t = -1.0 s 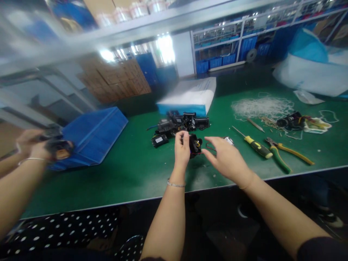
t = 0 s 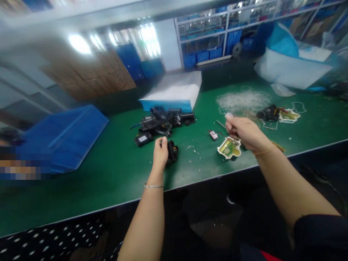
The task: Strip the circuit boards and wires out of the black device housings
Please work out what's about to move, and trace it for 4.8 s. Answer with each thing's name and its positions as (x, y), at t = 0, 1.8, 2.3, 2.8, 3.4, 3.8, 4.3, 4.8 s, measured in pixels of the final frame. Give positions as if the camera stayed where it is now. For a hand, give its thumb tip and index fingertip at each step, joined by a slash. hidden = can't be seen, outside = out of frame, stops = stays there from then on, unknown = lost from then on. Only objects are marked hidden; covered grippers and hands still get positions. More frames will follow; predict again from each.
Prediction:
black device housing: (172, 152) (131, 155) hidden hidden hidden hidden hidden hidden
white-framed circuit board with wires: (229, 148) hidden outside hidden hidden hidden hidden hidden
black device housing: (270, 114) (270, 114) (270, 114) (270, 114) (274, 101) (337, 60) (214, 141) (200, 156)
white-framed circuit board with wires: (289, 115) (289, 115) (289, 115) (289, 115) (300, 103) (311, 90) (223, 153) (214, 149)
left hand: (166, 138)/(166, 139) (132, 142)/(121, 140) unknown

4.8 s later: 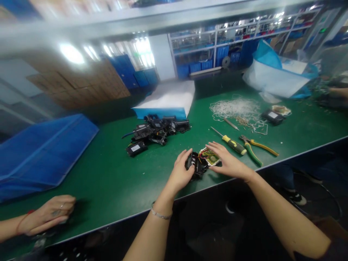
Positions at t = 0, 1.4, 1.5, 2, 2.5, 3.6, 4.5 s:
black device housing: (197, 165) (188, 157) (190, 160) (199, 163) (190, 159) (191, 159) (190, 165)
white-framed circuit board with wires: (211, 157) (210, 164) (213, 153) (207, 150) (218, 168) (224, 159) (210, 161)
left hand: (195, 166)/(192, 149) (194, 162)/(194, 157) (190, 162)/(190, 158) (207, 171)/(198, 160) (199, 167)/(189, 159) (196, 164)/(197, 161) (191, 165)/(192, 158)
right hand: (208, 168)/(204, 146) (211, 163)/(209, 148) (217, 154)/(212, 148) (214, 154)/(207, 146) (225, 172)/(217, 163) (228, 160)/(223, 156) (246, 150)/(256, 139)

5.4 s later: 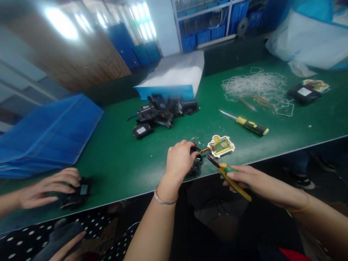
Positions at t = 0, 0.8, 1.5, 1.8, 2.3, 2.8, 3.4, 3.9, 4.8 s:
green and yellow cutting pliers: (227, 173) (210, 169) (213, 165) (214, 164) (211, 162) stops
right hand: (227, 174)/(222, 180) (211, 172)/(209, 174) (216, 166)/(210, 160) (217, 166)/(210, 162) (216, 166)/(209, 160) (215, 167)/(211, 159) (217, 168)/(210, 160) (217, 170)/(209, 160) (213, 166)/(210, 155)

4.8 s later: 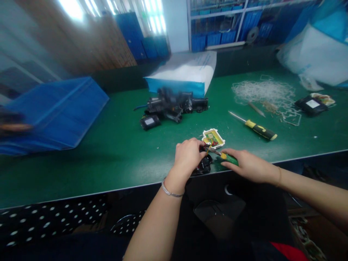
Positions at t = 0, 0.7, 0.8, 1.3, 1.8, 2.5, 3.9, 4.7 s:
black device housing: (203, 162) (203, 162) (202, 162) (202, 159) (197, 141) (201, 143) (209, 129) (204, 128)
white-framed circuit board with wires: (213, 138) (213, 138) (213, 138) (211, 135) (239, 165) (239, 141) (243, 147) (239, 159)
green and yellow cutting pliers: (226, 157) (244, 133) (246, 133) (256, 137) (256, 137) (256, 137) hidden hidden
left hand: (205, 153)/(205, 147) (207, 153)/(205, 146) (208, 153)/(207, 147) (205, 179)/(200, 143) (196, 148)/(198, 129) (204, 152)/(203, 131) (213, 138)/(213, 122) (209, 133)/(208, 121)
right hand: (223, 163)/(219, 153) (239, 141)/(238, 131) (242, 139)/(245, 127) (212, 152)/(204, 141) (229, 149)/(224, 138) (213, 147)/(210, 138) (220, 140)/(218, 153) (237, 140)/(233, 155)

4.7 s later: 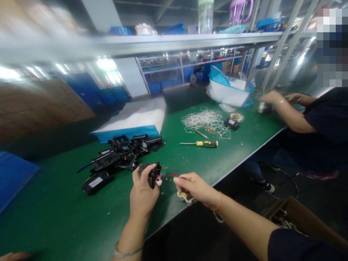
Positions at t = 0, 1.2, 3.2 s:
black device housing: (152, 174) (166, 177) (150, 194)
white-framed circuit board with wires: (186, 195) (172, 212) (276, 155)
left hand: (159, 177)/(155, 165) (168, 183)/(165, 169) (159, 196)/(147, 184)
right hand: (174, 180)/(178, 195) (166, 200)/(171, 223) (292, 114)/(292, 126)

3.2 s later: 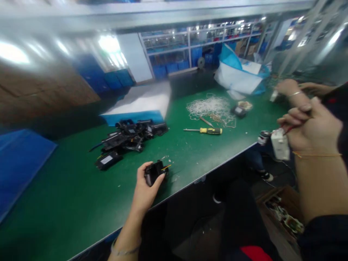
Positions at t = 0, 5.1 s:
right hand: (307, 100)/(304, 114) (220, 140)/(216, 139)

